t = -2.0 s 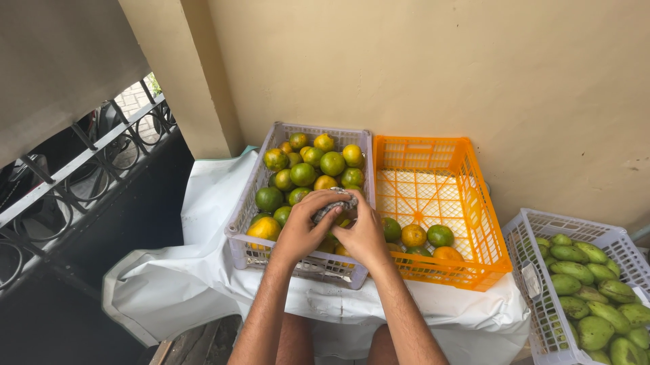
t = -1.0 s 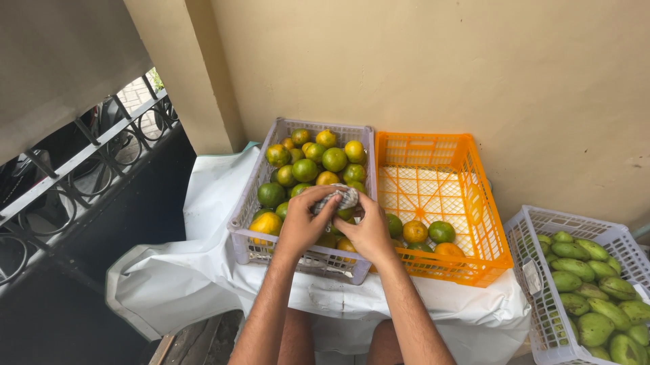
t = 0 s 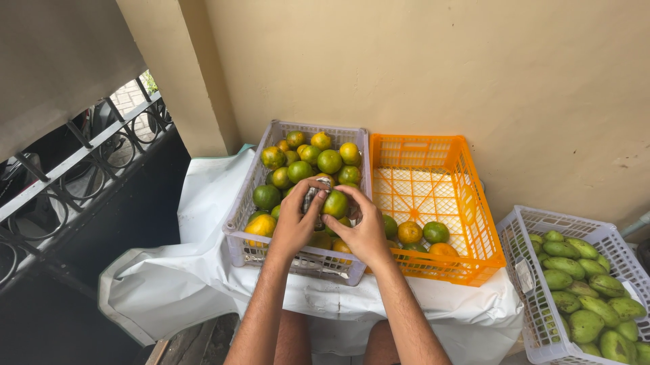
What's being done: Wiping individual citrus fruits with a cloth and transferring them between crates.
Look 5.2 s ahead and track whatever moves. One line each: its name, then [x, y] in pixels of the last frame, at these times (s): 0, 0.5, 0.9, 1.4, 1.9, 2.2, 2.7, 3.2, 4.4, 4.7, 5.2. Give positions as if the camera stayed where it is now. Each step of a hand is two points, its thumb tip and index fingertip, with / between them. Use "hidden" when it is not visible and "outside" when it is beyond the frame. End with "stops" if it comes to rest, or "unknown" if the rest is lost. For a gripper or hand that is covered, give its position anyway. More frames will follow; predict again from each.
patterned gray-white cloth: [316, 198] [328, 209] [329, 207] [335, 203] [342, 199] [346, 197] [322, 194] [321, 196] [323, 192] [326, 193] [321, 196]
green citrus with yellow patch: [335, 204] [343, 207] [344, 208] [335, 203] [344, 208] [345, 202] [346, 191] [339, 195] stops
left hand: [326, 194]/[332, 192] [338, 207]/[342, 200] [335, 209]/[341, 199] [370, 301]/[385, 294] [521, 297]/[524, 297] [355, 199]/[365, 188] [325, 187]/[333, 179] [325, 187]/[334, 175] [318, 198]/[336, 176] stops
right hand: [325, 221]/[336, 191] [329, 223]/[337, 190] [330, 221]/[336, 187] [326, 222]/[334, 193] [334, 217]/[346, 188] [336, 214]/[339, 189] [335, 200]/[347, 178] [329, 211]/[342, 184] [330, 210]/[342, 186] [326, 215]/[341, 181] [329, 210]/[337, 177]

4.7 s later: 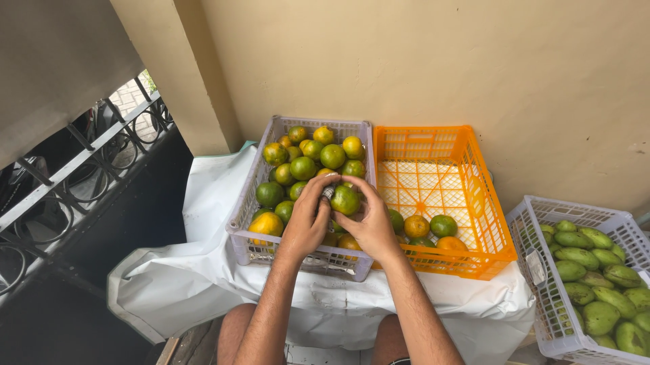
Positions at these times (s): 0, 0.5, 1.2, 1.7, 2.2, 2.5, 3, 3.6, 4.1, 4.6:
patterned gray-white cloth: [328, 193] [322, 196] [325, 196] [325, 195] [327, 198] [326, 197] [327, 199] [327, 203] [325, 204] [318, 211]
right hand: [329, 215]/[343, 179] [331, 210]/[339, 175] [357, 192]/[343, 181] [337, 201]/[340, 174] [332, 212]/[343, 177] [339, 202]/[346, 173] [349, 193]/[348, 177] [342, 202]/[345, 176] [332, 212]/[342, 174] [332, 213]/[343, 180]

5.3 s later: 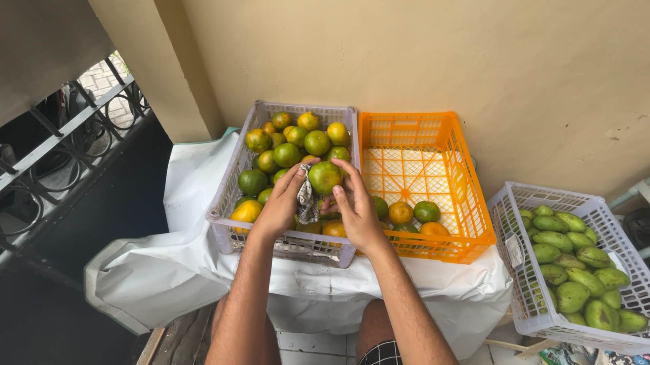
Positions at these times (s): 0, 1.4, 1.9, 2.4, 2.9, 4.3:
green citrus with yellow patch: [325, 177] [325, 183] [325, 185] [331, 184] [327, 194] [323, 197]
left hand: [302, 173]/[319, 161] [307, 169]/[314, 164] [308, 172]/[322, 163] [315, 173]/[327, 164] [314, 177]/[327, 163] [315, 172]/[315, 173]
right hand: [338, 187]/[334, 159] [323, 197]/[326, 165] [317, 201]/[322, 168] [321, 197]/[332, 165] [315, 213]/[324, 169] [318, 214]/[328, 182]

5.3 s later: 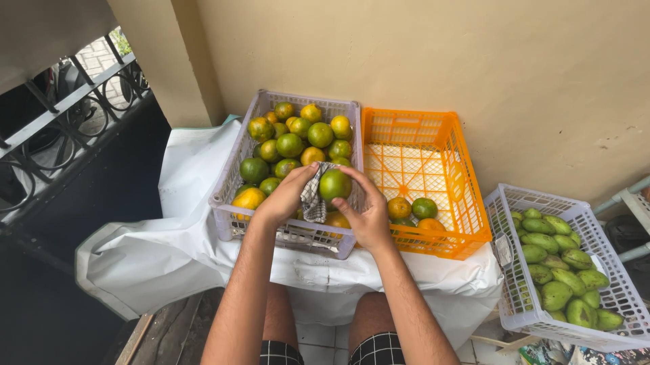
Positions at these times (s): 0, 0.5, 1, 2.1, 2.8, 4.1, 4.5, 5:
patterned gray-white cloth: [314, 195] [321, 199] [337, 183] [343, 191] [324, 177] [319, 189] [325, 192] [327, 191]
green citrus with yellow patch: [335, 186] [352, 177] [341, 192] hidden [340, 186] [385, 170] [375, 177] [373, 179]
left hand: [321, 163]/[321, 165] [333, 170]/[329, 169] [339, 191]/[356, 176] [343, 203]/[357, 195] [329, 175]/[342, 162] [322, 171]/[332, 190] [325, 174]/[332, 197] [324, 176]/[330, 196]
right hand: [328, 200]/[340, 169] [339, 189]/[359, 162] [330, 206]/[345, 176] [334, 204]/[346, 171] [327, 204]/[349, 168] [375, 179]/[384, 159] [370, 187]/[374, 166] [373, 186]/[375, 168]

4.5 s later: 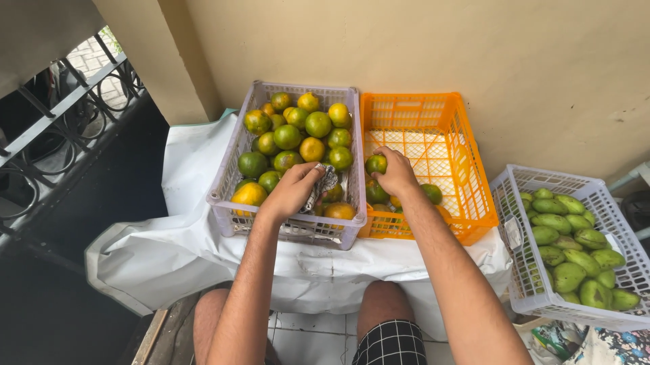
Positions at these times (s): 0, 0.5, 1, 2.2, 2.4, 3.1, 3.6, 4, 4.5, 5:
patterned gray-white cloth: [322, 186] [324, 184] [321, 180] [292, 164] [291, 162] [292, 163] [286, 161] stops
dark green citrus: [432, 194] [432, 194] [432, 194] [411, 163] [396, 171] stops
ripe orange citrus: [443, 214] [443, 214] [443, 214] [443, 214] [443, 214] [432, 201] [369, 142] [370, 148] stops
left hand: [320, 167]/[329, 190] [320, 169]/[328, 190] [320, 165]/[328, 179] [291, 162]/[298, 157] [289, 162]/[298, 156] [292, 164]/[299, 157] [286, 158]/[294, 153] stops
right hand: [372, 176]/[375, 153] [375, 174]/[376, 155] [384, 173]/[373, 157] [412, 172]/[410, 152] [397, 176]/[399, 159] [435, 206]/[439, 187] [373, 148]/[383, 134] [379, 145]/[383, 137] [389, 168]/[395, 163] [391, 166]/[395, 163]

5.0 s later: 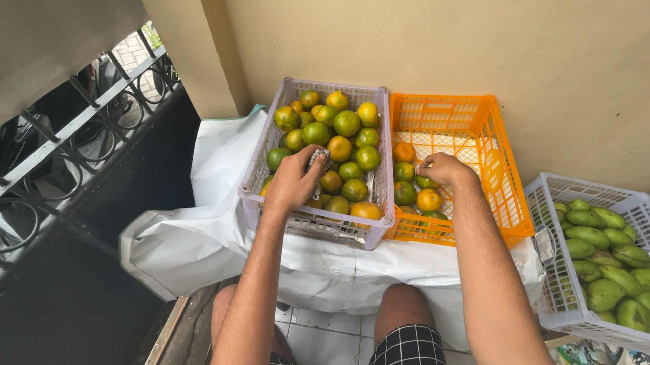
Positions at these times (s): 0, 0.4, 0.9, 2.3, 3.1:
patterned gray-white cloth: [319, 162] [311, 154] [307, 150] [345, 163] [334, 162]
light green citrus: [368, 158] [368, 158] [366, 157] [364, 161] [350, 160]
left hand: [319, 159]/[325, 154] [302, 146]/[313, 139] [301, 143]/[303, 126] [344, 148]/[348, 147] [331, 150]/[339, 149]
right hand: [418, 172]/[422, 169] [415, 144]/[413, 132] [367, 170]/[361, 145] [344, 169]/[365, 146] [346, 171]/[353, 149]

